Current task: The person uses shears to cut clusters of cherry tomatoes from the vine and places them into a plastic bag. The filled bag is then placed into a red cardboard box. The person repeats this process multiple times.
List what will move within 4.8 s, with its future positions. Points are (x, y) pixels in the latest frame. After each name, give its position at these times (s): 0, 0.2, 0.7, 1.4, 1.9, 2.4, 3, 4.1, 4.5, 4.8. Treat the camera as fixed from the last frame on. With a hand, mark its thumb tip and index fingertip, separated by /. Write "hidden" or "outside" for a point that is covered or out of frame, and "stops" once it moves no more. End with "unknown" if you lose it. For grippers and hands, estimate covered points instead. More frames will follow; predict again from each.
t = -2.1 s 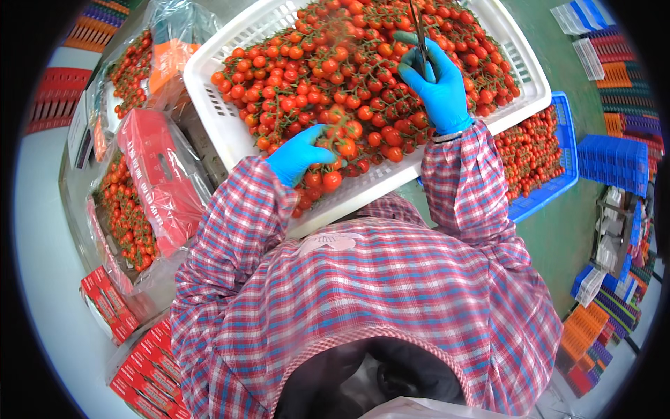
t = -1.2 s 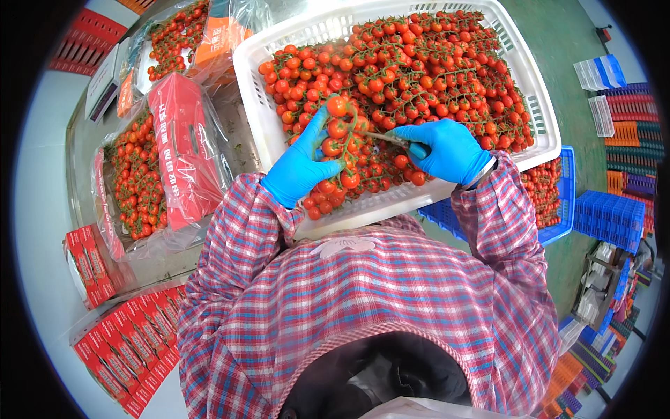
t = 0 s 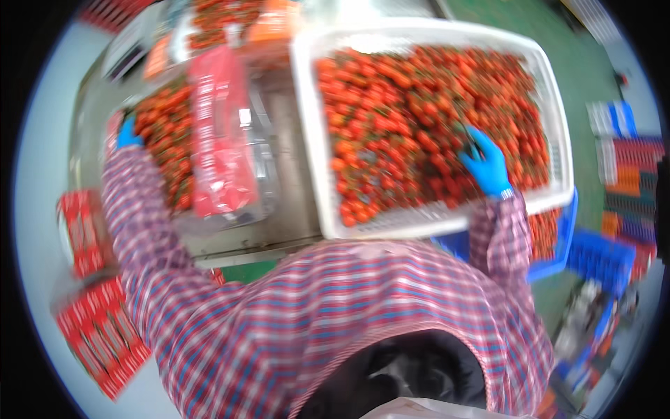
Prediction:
metal shears with teal handles: (468, 136) (503, 118) (488, 127) (489, 133) (443, 156) (468, 139) (487, 137) (487, 131) (483, 129) (482, 128)
cherry tomato cluster: hidden hidden (406, 175) (403, 154) (401, 144) (386, 151) (178, 147) hidden hidden hidden
left hand: (138, 131)/(139, 116) (267, 138)/(277, 112) (409, 172)/(415, 158) (385, 128)/(404, 117) (401, 163)/(402, 108) (375, 128)/(408, 121) (147, 157)/(157, 128) (404, 181)/(412, 167) (388, 177)/(387, 169) (383, 191)/(389, 175)
right hand: (462, 154)/(464, 128) (484, 137)/(490, 113) (471, 140)/(482, 116) (473, 143)/(478, 117) (459, 163)/(449, 142) (467, 153)/(467, 127) (473, 148)/(475, 120) (474, 139)/(486, 117) stops

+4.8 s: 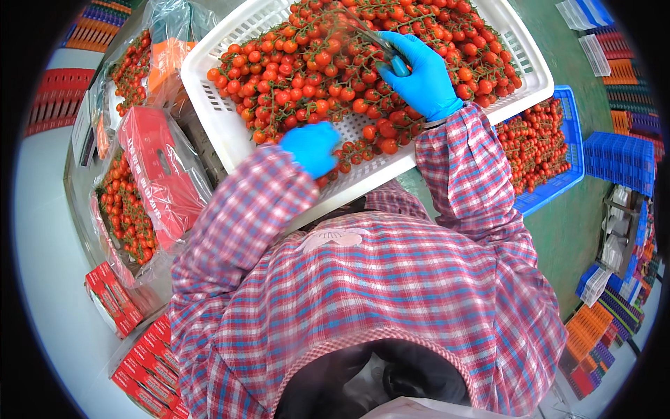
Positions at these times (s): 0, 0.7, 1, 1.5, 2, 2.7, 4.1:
metal shears with teal handles: (385, 48) (383, 49) (382, 49) (389, 51) (411, 51) (403, 50) (380, 55)
cherry tomato cluster: hidden (334, 99) (337, 97) (282, 141) (163, 180) (117, 178) hidden
left hand: (326, 161)/(328, 143) (338, 121)/(340, 108) (336, 123)/(337, 113) (263, 129)/(300, 100) (153, 193)/(147, 172) (129, 175)/(111, 168) (308, 178)/(330, 159)
right hand: (380, 66)/(376, 36) (381, 65)/(376, 37) (381, 67)/(377, 38) (382, 68)/(379, 34) (401, 66)/(393, 35) (400, 68)/(393, 38) (380, 74)/(375, 42)

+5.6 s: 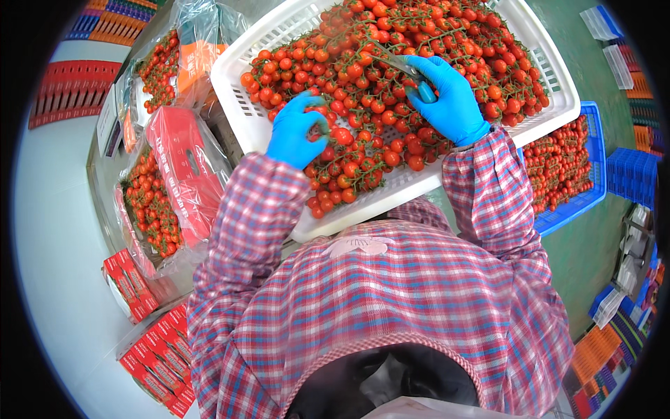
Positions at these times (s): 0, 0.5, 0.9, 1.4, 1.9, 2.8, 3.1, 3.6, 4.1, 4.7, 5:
metal shears with teal handles: (406, 69) (412, 72) (395, 129) (398, 124) (398, 105) (383, 104) stops
cherry tomato cluster: (331, 134) (344, 158) (334, 148) (331, 162) (164, 183) hidden hidden hidden hidden hidden hidden
cherry tomato cluster: hidden hidden hidden hidden hidden hidden (277, 95) (297, 133) hidden hidden hidden
left hand: (319, 133)/(321, 125) (308, 125)/(329, 111) (339, 173)/(326, 107) (331, 168)/(327, 118) (163, 183)/(152, 182) (309, 122)/(322, 112) (295, 102)/(292, 97) (285, 119)/(289, 116) (324, 139)/(320, 117) (298, 112)/(301, 91) (282, 91)/(279, 85)
right hand: (414, 88)/(404, 59) (413, 88)/(404, 59) (418, 133)/(392, 117) (414, 132)/(392, 117) (407, 123)/(384, 98) (402, 111)/(379, 94) stops

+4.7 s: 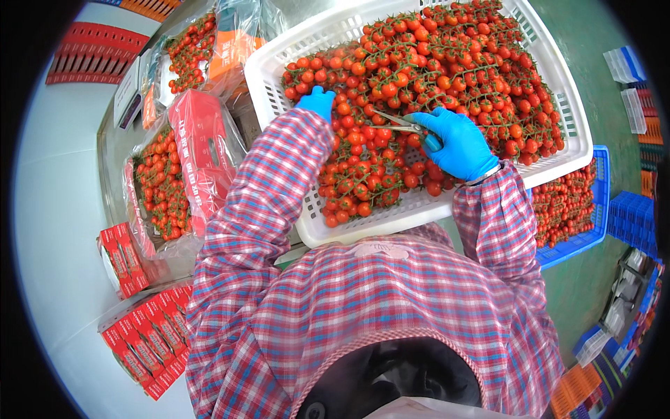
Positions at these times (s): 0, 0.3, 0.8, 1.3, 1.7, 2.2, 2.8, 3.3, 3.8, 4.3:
metal shears with teal handles: (412, 127) (412, 128) (412, 130) (411, 129) (410, 96) (403, 122) (434, 100) (370, 153) (412, 123) (422, 117)
cherry tomato cluster: (300, 78) (303, 74) (322, 158) hidden hidden hidden hidden hidden hidden hidden
cherry tomato cluster: hidden hidden hidden (302, 92) (370, 110) (359, 125) (319, 154) (315, 138) (285, 145) (160, 188)
left hand: (324, 118)/(330, 98) (312, 96)/(309, 89) (315, 158)/(324, 136) (298, 94)/(295, 86) (329, 88)/(348, 94) (325, 96)/(362, 92) (304, 142)/(328, 99) (336, 161)/(282, 108) (297, 164)/(252, 114) (174, 201)/(161, 175)
right hand: (428, 138)/(410, 118) (427, 139)/(410, 119) (427, 140)/(411, 121) (428, 138)/(411, 120) (400, 130)/(395, 87) (391, 149)/(381, 107) (411, 133)/(404, 96) (377, 177)/(365, 143) (405, 151)/(393, 127) (414, 141)/(402, 113)

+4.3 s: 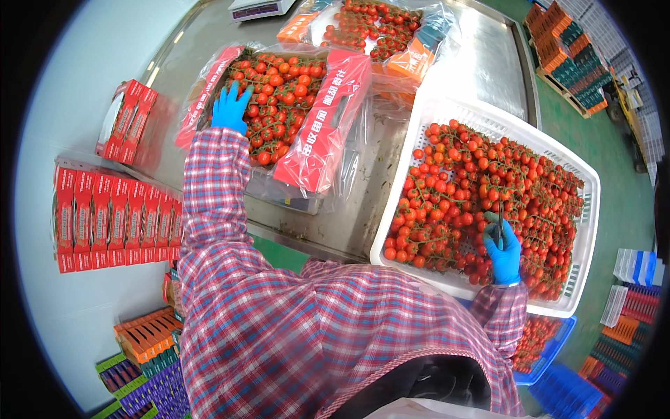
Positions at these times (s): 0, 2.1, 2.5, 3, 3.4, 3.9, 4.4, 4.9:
metal shears with teal handles: (500, 227) (534, 236) (534, 234) (529, 230) (521, 232) (520, 231) (520, 230) (524, 237)
cherry tomato cluster: hidden (401, 182) (293, 98) hidden hidden hidden hidden hidden
cherry tomato cluster: hidden (437, 134) (437, 134) (437, 134) (440, 136) (471, 194) (476, 206) (431, 176)
left hand: (240, 119)/(252, 87) (391, 151)/(414, 154) (293, 114)/(302, 91) (417, 124)/(429, 119) (430, 138)/(432, 133) (465, 152)/(485, 167) (467, 153)/(490, 171) (424, 171)/(431, 150)
right hand: (484, 238)/(490, 215) (520, 237)/(532, 219) (520, 233)/(531, 216) (514, 235)/(528, 216) (509, 237)/(525, 221) stops

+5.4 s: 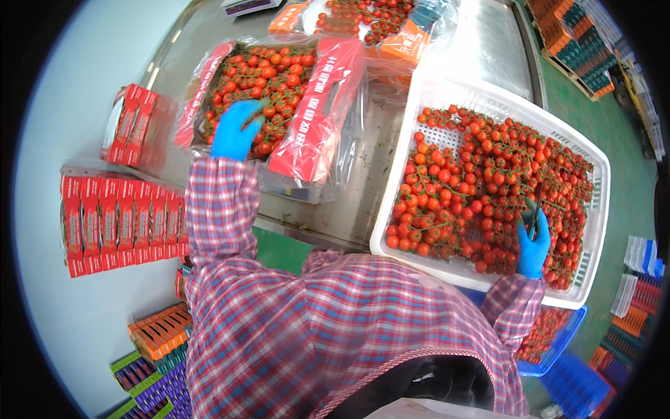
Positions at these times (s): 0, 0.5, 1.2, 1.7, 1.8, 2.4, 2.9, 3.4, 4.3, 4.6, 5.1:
metal shears with teal handles: (535, 221) (526, 220) (498, 212) (533, 211) (538, 208) (451, 214) (473, 211) (488, 216) (522, 210) (519, 208) (500, 224)
cherry tomato cluster: hidden (442, 120) (468, 169) (467, 172) (450, 168) (405, 172) (432, 185) (243, 127) hidden hidden hidden
cherry tomato cluster: hidden hidden (465, 117) (465, 117) (465, 117) (465, 117) (465, 117) (465, 117) (468, 117) (455, 114) (444, 168)
left hand: (270, 130)/(274, 108) (421, 117)/(427, 111) (458, 166)/(461, 157) (468, 164)/(481, 154) (450, 149)/(472, 154) (396, 196)/(405, 134) (429, 199)/(453, 151) (239, 139)/(252, 105) (462, 112)/(466, 110) (443, 118)/(443, 111) (437, 157)/(455, 153)
right hand: (519, 223)/(529, 202) (513, 223)/(528, 204) (496, 226)/(499, 206) (516, 218)/(523, 201) (518, 219)/(526, 201) (459, 228)/(455, 200) (485, 227)/(482, 210) (496, 233)/(492, 209) (511, 219)/(526, 200) (510, 220)/(523, 198) (492, 237)/(498, 211)

